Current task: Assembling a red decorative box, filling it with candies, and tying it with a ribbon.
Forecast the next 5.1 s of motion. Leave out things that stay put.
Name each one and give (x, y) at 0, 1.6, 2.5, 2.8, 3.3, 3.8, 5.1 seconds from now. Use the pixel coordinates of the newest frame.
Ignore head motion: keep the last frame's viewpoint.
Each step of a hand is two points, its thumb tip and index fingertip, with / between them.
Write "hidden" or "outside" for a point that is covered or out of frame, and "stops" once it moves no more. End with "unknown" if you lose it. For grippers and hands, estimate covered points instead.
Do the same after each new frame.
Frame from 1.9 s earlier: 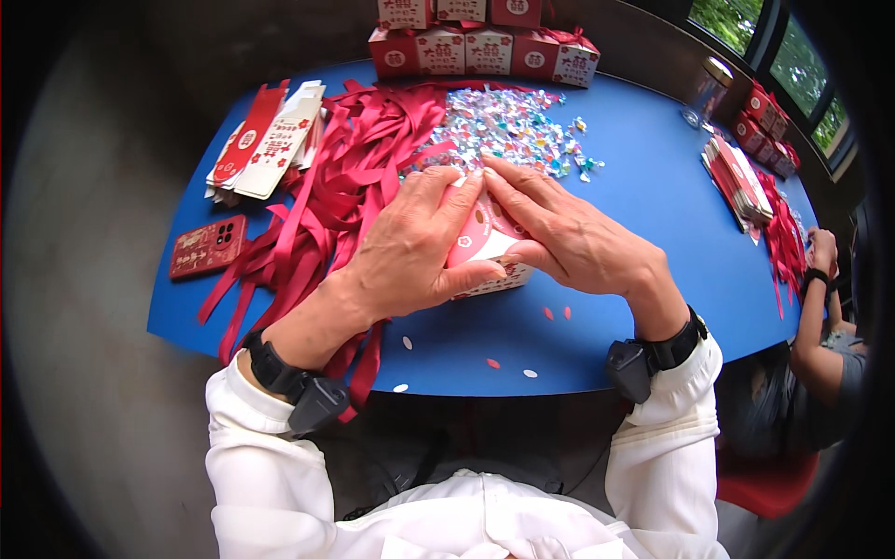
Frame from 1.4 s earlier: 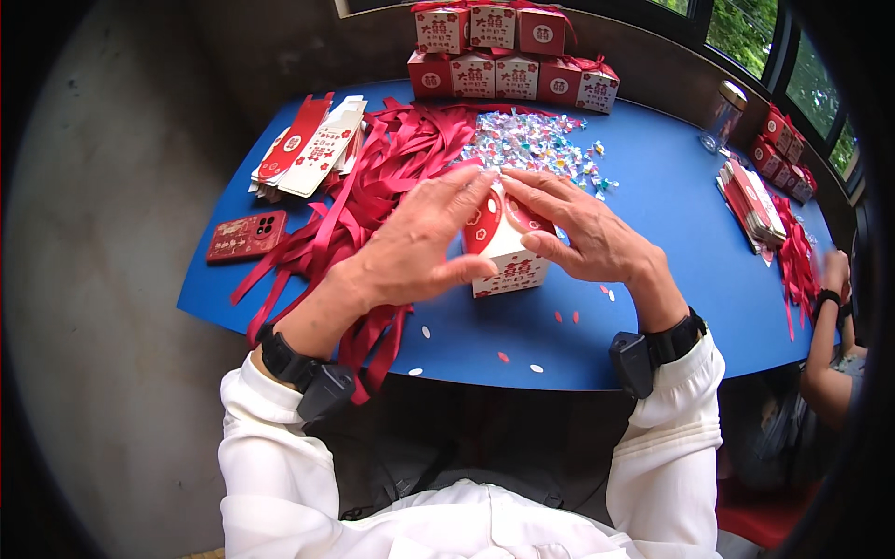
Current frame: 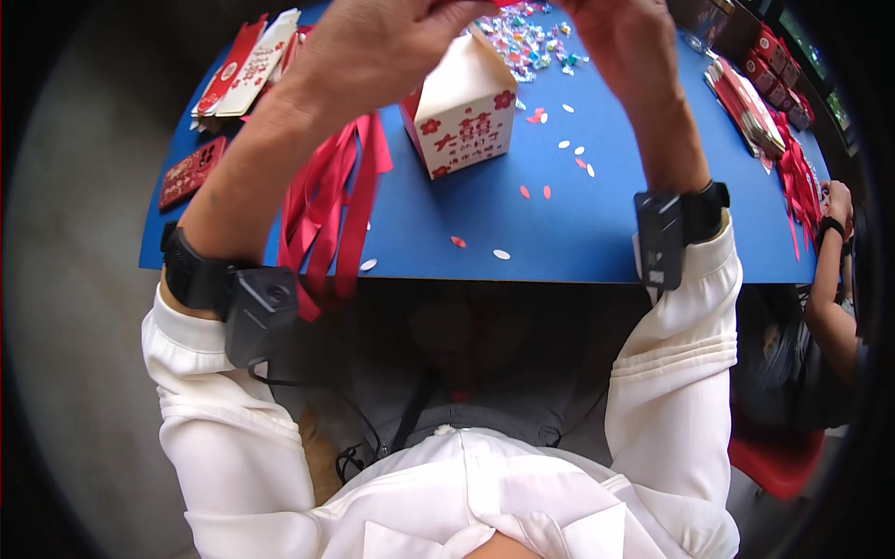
red and white decorative gift box: (461, 112) (432, 89) (438, 87) (424, 91) (438, 96) (443, 96) (436, 95)
red satin ribbon: hidden (532, 151) (532, 141) (531, 133) (531, 123) (533, 89) (543, 87)
left hand: outside (432, 140)/(435, 22) (415, 138)/(451, 0) (387, 131)/(460, 17) (457, 62)/(460, 51) (458, 66)/(467, 44) (460, 55)/(462, 34)
right hand: outside (472, 33)/(470, 33) (481, 43)/(481, 65) (480, 30)/(477, 58) (482, 44)/(472, 76) (520, 24)/(492, 48) (494, 18)/(494, 55)

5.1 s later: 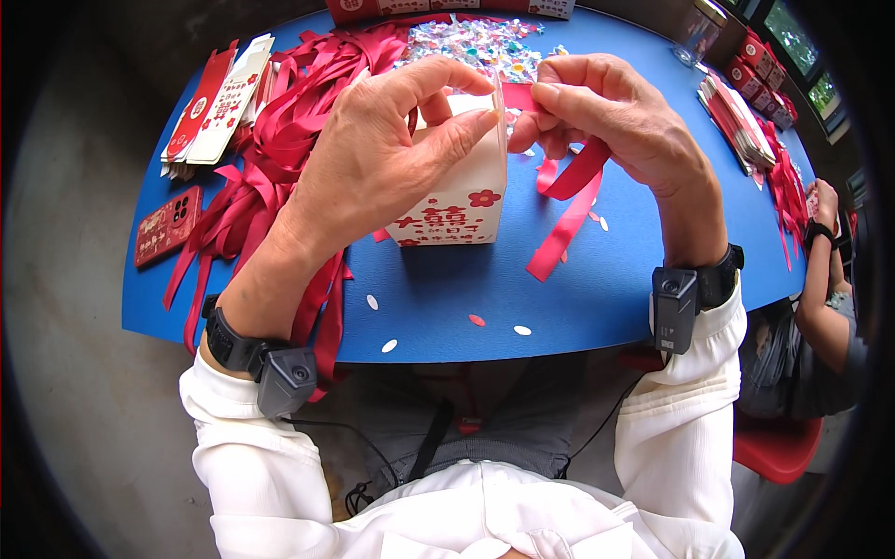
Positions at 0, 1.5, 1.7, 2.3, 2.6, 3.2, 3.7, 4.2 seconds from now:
red satin ribbon: (580, 168) (561, 186) (564, 186) (559, 187) (565, 188) (569, 188) (566, 193) (564, 178)
left hand: (486, 120)/(484, 88) (478, 106)/(480, 109) (481, 103)/(480, 104) (480, 110)/(481, 96) (486, 110)/(487, 89) (492, 119)/(490, 96) (488, 118)/(492, 103) (515, 142)/(503, 66)
right hand: (534, 83)/(523, 119) (500, 101)/(503, 117) (502, 100)/(501, 116) (506, 99)/(496, 122) (511, 99)/(499, 120) (513, 100)/(516, 128) (512, 112)/(500, 130) (526, 79)/(513, 114)

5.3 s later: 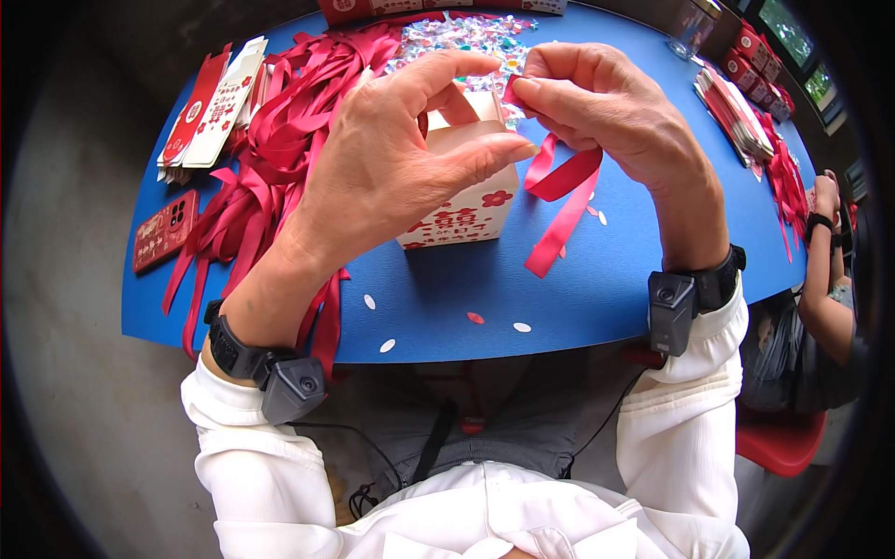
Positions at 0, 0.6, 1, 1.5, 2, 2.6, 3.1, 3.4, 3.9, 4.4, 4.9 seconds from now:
red and white decorative gift box: (468, 189) (469, 189) (467, 181) (469, 182) (452, 169) (452, 174) (454, 181) (446, 190) (445, 182) (476, 215) (463, 190)
red satin ribbon: (571, 173) (567, 175) (560, 176) (546, 177) (464, 75) (460, 115) (456, 125) (464, 121) (443, 121) (498, 121) (431, 80)
left hand: (506, 149)/(494, 67) (503, 135)/(489, 66) (477, 98)/(475, 97) (458, 110)/(455, 107) (361, 45)/(392, 43) (335, 27)/(356, 41) (404, 62)/(420, 71) (385, 48)/(401, 58) (349, 35)/(376, 32) (454, 144)/(437, 112) (460, 182)/(459, 98)
right hand: (511, 82)/(522, 113) (495, 84)/(507, 111) (491, 85)/(499, 113) (475, 117)/(459, 63) (478, 120)/(468, 75) (473, 90)/(469, 103) (459, 93)/(449, 99) (435, 134)/(436, 117) (443, 135)/(435, 107) (446, 142)/(437, 136) (448, 124)/(454, 130)

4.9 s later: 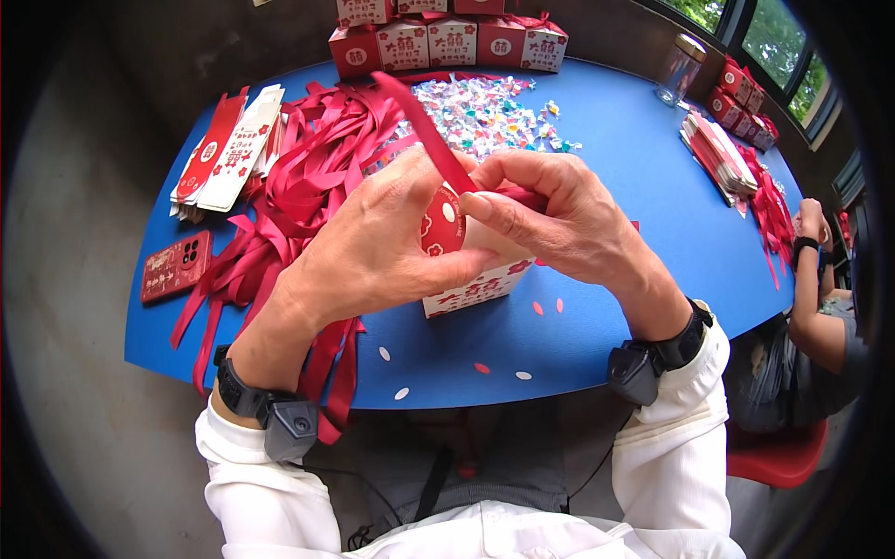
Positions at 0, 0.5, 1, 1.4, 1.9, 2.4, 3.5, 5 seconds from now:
red and white decorative gift box: (473, 259) (465, 251) (459, 246) (463, 254) (472, 237) (460, 242) (444, 246) (444, 250)
red satin ribbon: (447, 161) (460, 162) (446, 142) (484, 168) (451, 161) (434, 187) (466, 229) (414, 189)
left hand: (470, 251)/(469, 175) (457, 209)/(469, 160) (452, 170)/(446, 162) (474, 197)/(461, 182) (465, 242)/(439, 159) (475, 269)/(439, 155) (480, 287)/(440, 133) (263, 119)/(294, 122)
right hand: (462, 202)/(466, 205) (461, 191)/(461, 198) (461, 176)/(451, 128) (489, 140)/(475, 155) (463, 156)/(462, 175) (446, 184)/(455, 196) (431, 191)/(424, 194) (433, 216)/(419, 171)

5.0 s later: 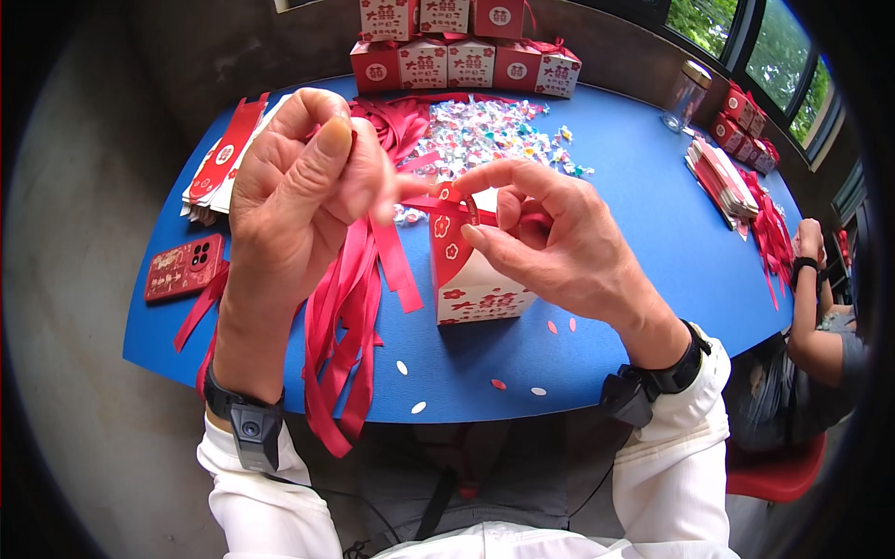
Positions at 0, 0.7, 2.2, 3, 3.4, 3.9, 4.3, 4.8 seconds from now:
red and white decorative gift box: (478, 266) (487, 266) (493, 268) (491, 280) (492, 275) (496, 278) (492, 293) (489, 290)
red satin ribbon: (468, 204) (469, 232) (487, 238) (550, 204) (525, 154) (524, 153) (516, 179) (547, 210)
left hand: (324, 119)/(354, 126) (454, 249)/(469, 210) (465, 253)/(427, 265) (469, 248)/(508, 228) (473, 210)/(507, 202) (458, 185)/(493, 170) (497, 222)/(499, 192) (500, 231)/(512, 204)
right hand: (469, 233)/(457, 188) (507, 221)/(488, 205) (502, 239)/(486, 222) (510, 245)/(506, 231) (513, 223)/(495, 225) (501, 221)/(497, 225) (496, 214)/(497, 213) (524, 162)/(507, 163)

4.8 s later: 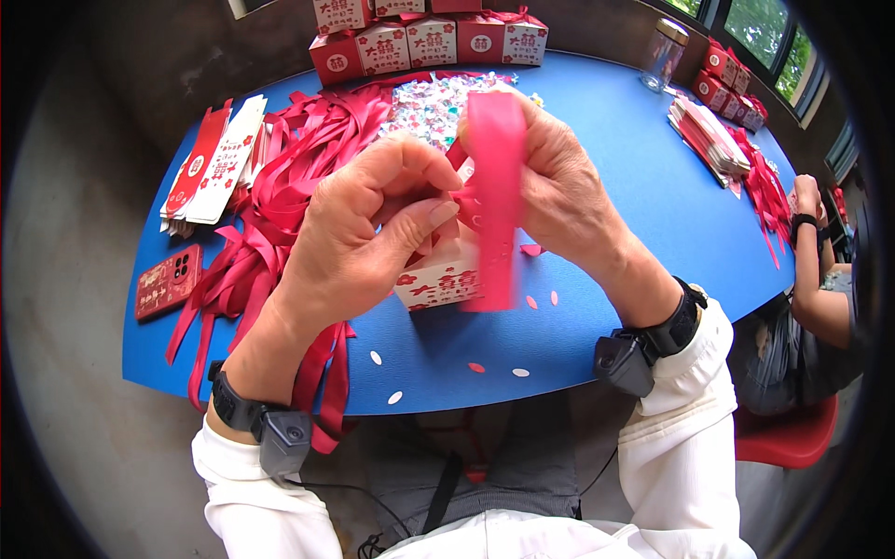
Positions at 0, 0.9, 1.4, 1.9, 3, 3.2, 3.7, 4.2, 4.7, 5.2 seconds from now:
red and white decorative gift box: (439, 268) (447, 252) (448, 261) (452, 246) (427, 248) (426, 254) stops
red satin ribbon: (495, 175) (488, 80) (459, 168) (474, 151) (495, 157) (489, 166) (451, 131) (446, 159) (424, 190) (455, 141)
left hand: (445, 204)/(455, 173) (409, 161)/(441, 158) (419, 175)/(452, 145) (469, 231)/(466, 129) (413, 177)/(426, 168) (413, 173)/(429, 169) (419, 173)/(410, 168) (419, 190)/(422, 176) (418, 197)/(412, 180) (404, 174)/(417, 169)
right hand: (459, 125)/(446, 131) (451, 210)/(445, 175) (420, 211)/(413, 176) (448, 168)/(433, 160) (444, 207)/(437, 173) (434, 206)/(423, 165) (444, 162)/(402, 129) (458, 130)/(421, 162) (429, 212)/(407, 169) (449, 166)/(438, 172)

